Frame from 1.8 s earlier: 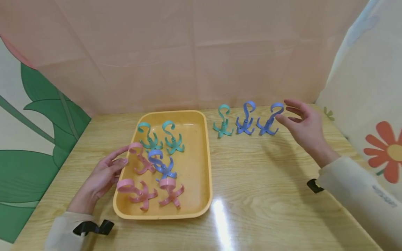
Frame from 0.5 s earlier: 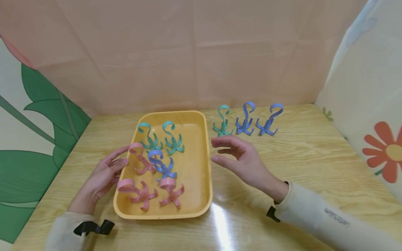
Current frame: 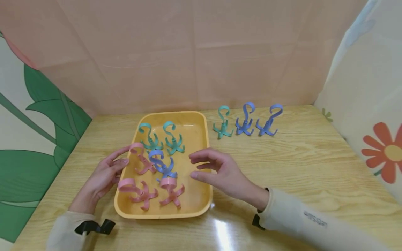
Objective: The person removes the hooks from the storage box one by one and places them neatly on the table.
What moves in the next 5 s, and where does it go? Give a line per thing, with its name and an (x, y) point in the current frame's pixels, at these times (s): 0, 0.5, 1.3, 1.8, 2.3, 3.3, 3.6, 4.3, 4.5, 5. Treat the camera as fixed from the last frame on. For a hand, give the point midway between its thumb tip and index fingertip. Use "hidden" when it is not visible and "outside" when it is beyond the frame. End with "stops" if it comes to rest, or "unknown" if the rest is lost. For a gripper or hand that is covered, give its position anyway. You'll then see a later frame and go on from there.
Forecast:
pink plastic claw hook: (171, 192) (171, 192) (171, 192) (171, 192) (170, 192) (176, 182) (183, 176) (211, 159) (222, 156) (252, 154)
right hand: (199, 167) (186, 174) (176, 184) (175, 185) (175, 184) (186, 172) (195, 165) (228, 147) (240, 145) (272, 140)

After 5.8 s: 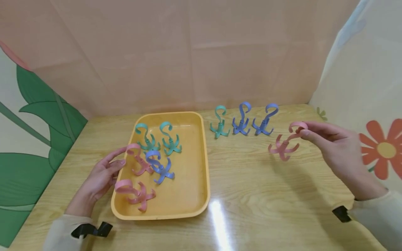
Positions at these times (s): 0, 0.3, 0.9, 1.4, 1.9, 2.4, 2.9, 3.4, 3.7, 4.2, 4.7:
pink plastic claw hook: (286, 142) (296, 136) (298, 127) (294, 120) (288, 120) (286, 119) stops
right hand: (309, 129) (319, 123) (319, 114) (313, 107) (307, 105) (303, 106) (302, 105) (304, 105) (308, 103) (280, 117) (246, 131)

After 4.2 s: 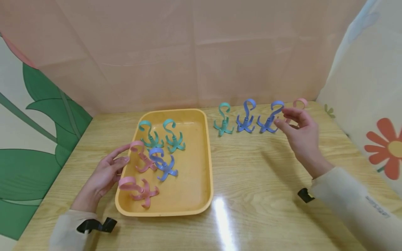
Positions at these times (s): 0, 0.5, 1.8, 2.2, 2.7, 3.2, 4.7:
blue plastic claw hook: (163, 165) (163, 165) (163, 165) (163, 165) (163, 165) (163, 163) (171, 161)
right hand: (286, 115) (250, 129) (185, 149) (176, 150) (170, 150) (167, 152) (175, 151)

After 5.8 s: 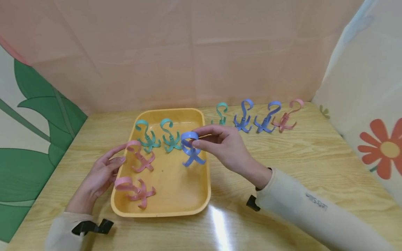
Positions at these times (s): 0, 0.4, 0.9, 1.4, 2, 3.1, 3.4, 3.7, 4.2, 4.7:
blue plastic claw hook: (192, 149) (213, 144) (244, 146) (267, 147) (292, 146) (318, 137) (319, 133) (318, 127) (315, 122) (313, 120)
right hand: (201, 140) (226, 134) (259, 136) (284, 136) (312, 134) (337, 125) (339, 120) (337, 115) (333, 109) (331, 106)

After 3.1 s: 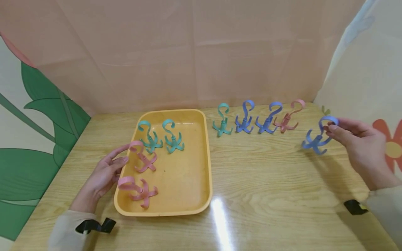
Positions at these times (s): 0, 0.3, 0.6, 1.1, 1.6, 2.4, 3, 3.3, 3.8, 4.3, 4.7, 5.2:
blue plastic claw hook: (319, 137) (320, 132) (318, 127) (316, 122) (314, 120) stops
right hand: (339, 125) (340, 121) (339, 115) (334, 109) (333, 107) (336, 105) (334, 105) (298, 118) (239, 137) (201, 131) (187, 120) (178, 115)

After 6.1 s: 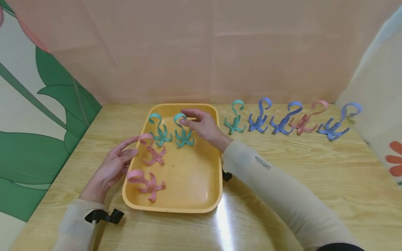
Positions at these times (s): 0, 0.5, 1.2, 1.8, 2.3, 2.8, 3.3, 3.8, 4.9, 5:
green plastic claw hook: (183, 132) (185, 132) (187, 133) (192, 130) (201, 129) (219, 130) (240, 135) (245, 142) (238, 144) (238, 144)
right hand: (188, 116) (192, 116) (190, 119) (196, 116) (207, 116) (229, 116) (253, 121) (260, 130) (251, 134) (251, 133)

